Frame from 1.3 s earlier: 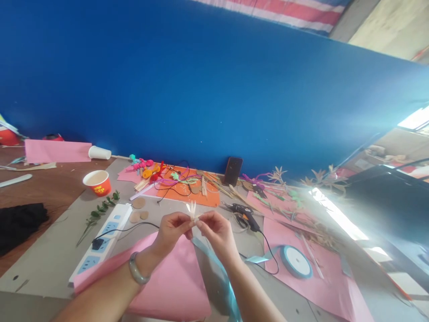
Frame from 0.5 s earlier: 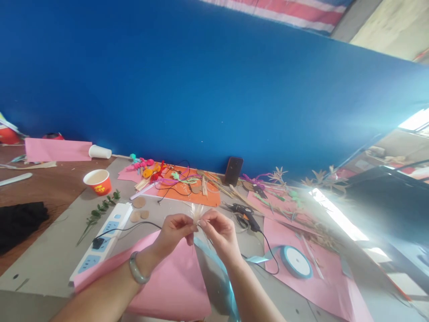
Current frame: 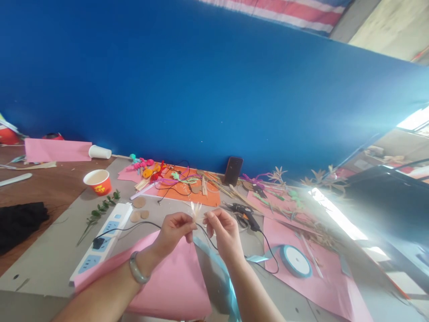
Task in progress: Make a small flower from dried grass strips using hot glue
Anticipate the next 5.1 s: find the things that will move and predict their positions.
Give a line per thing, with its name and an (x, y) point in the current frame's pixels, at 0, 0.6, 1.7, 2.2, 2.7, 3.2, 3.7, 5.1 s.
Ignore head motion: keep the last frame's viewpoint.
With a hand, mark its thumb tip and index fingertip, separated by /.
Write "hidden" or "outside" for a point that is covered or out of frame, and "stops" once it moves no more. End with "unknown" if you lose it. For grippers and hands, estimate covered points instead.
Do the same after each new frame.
small dried grass flower: (196, 214) (196, 215) (197, 215) (197, 216) (197, 216) (196, 218) (196, 223) (197, 227)
left hand: (196, 224)/(192, 227) (197, 226)/(192, 230) (197, 226)/(192, 230) (197, 226)/(190, 228) (197, 228)/(192, 231) (195, 226)/(192, 230) (196, 231)/(192, 235) (197, 234)/(193, 236)
right hand: (208, 211)/(208, 221) (202, 226)/(202, 222) (210, 212)/(203, 222) (203, 223)/(210, 217) (205, 217)/(206, 228) (212, 213)/(207, 223) (209, 222)/(204, 225) (205, 224)/(201, 228)

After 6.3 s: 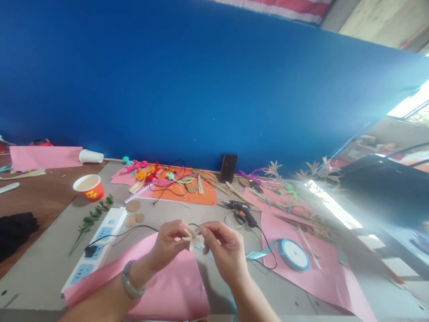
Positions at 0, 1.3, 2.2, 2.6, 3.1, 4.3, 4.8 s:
small dried grass flower: (194, 239) (198, 250) (196, 246) (195, 244) (191, 235) (191, 231) (188, 217)
left hand: (194, 240)/(191, 243) (198, 252)/(193, 253) (197, 247)/(191, 251) (196, 246)/(191, 248) (196, 243)/(186, 245) (196, 239)/(188, 247) (192, 228)/(185, 234)
right hand: (202, 228)/(200, 235) (198, 238)/(202, 244) (201, 240)/(199, 245) (201, 236)/(201, 240) (199, 245)/(200, 240) (201, 230)/(202, 236) (252, 217)/(254, 218)

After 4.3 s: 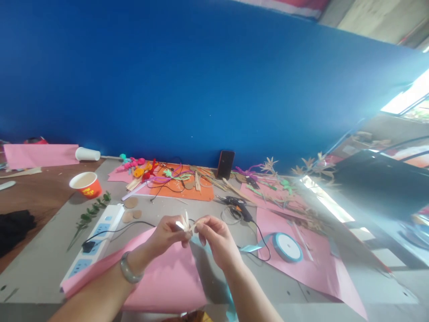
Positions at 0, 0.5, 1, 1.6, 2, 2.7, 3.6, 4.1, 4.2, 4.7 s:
small dried grass flower: (186, 225) (185, 212) (179, 209) (180, 213) (182, 215) (185, 214) stops
black hot glue gun: (237, 207) (237, 207) (236, 205) (235, 228) (220, 242) (203, 240) stops
left hand: (192, 233)/(184, 241) (188, 222)/(181, 229) (183, 218)/(177, 224) (185, 224)/(179, 228) (185, 225)/(179, 230) stops
right hand: (196, 224)/(198, 230) (247, 212)/(250, 213) (240, 208)/(245, 214) (232, 240)/(233, 235) (221, 255)/(221, 265) (208, 251)/(207, 254) (209, 252)/(212, 261) (211, 248)/(215, 259) (212, 248)/(215, 259) (211, 248)/(220, 267)

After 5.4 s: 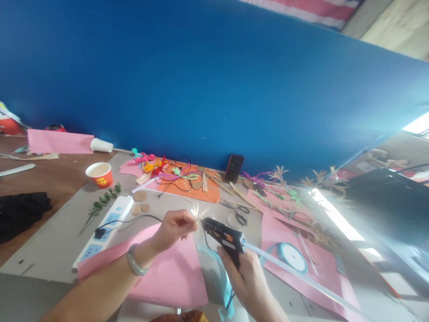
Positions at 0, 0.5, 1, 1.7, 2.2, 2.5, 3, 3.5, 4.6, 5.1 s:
small dried grass flower: (196, 214) (196, 214) (197, 215) (197, 216) (197, 216) (197, 215) (196, 215) (192, 211) (194, 230) (199, 239)
black hot glue gun: (225, 238) (226, 237) (224, 238) (222, 241) (222, 242) (223, 239) (257, 223) (256, 211) (250, 216) (250, 216)
left hand: (196, 225)/(191, 229) (197, 225)/(190, 229) (196, 225)/(191, 230) (197, 225)/(192, 229) (196, 227)/(191, 230) (197, 225)/(191, 230) (197, 226)/(190, 229) (194, 220)/(186, 225) (197, 234)/(192, 241) (197, 236)/(196, 239)
right hand: (221, 247)/(227, 264) (221, 246)/(230, 265) (221, 248)/(229, 266) (220, 251)/(223, 262) (220, 252)/(224, 264) (220, 250)/(226, 264) (246, 230)/(247, 245) (259, 219)/(258, 215) (214, 239)/(208, 232) (206, 237)/(205, 241)

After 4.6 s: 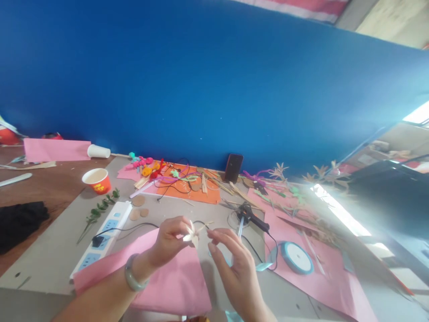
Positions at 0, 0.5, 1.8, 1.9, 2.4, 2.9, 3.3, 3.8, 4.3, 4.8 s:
small dried grass flower: (192, 234) (197, 244) (199, 242) (199, 241) (196, 233) (190, 219) (190, 221) (192, 222) stops
left hand: (196, 238)/(191, 246) (196, 241)/(195, 244) (195, 238)/(197, 240) (195, 237)/(197, 240) (197, 237)/(192, 245) (194, 230)/(188, 234) (196, 233)/(192, 238) (195, 236)/(193, 237) (196, 237)/(187, 242) (196, 236)/(189, 240)
right hand: (213, 244)/(207, 236) (205, 241)/(204, 246) (204, 245)/(200, 248) (204, 245)/(200, 247) (204, 245)/(200, 245) (201, 242)/(201, 239) (197, 239)/(195, 242) (200, 240)/(196, 244) stops

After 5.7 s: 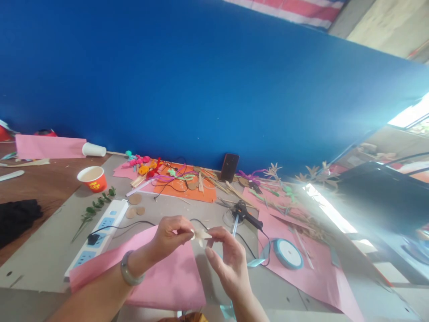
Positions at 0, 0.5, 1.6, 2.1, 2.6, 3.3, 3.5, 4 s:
small dried grass flower: (200, 236) (196, 237) (193, 237) (192, 239) (193, 240) (193, 239) (194, 230) (191, 230)
right hand: (208, 246)/(208, 239) (209, 233)/(210, 247) (196, 242)/(197, 255) (193, 246)/(187, 254) (193, 243)/(187, 253) (187, 242)/(186, 260) (210, 246)/(210, 232) (197, 221)/(198, 229)

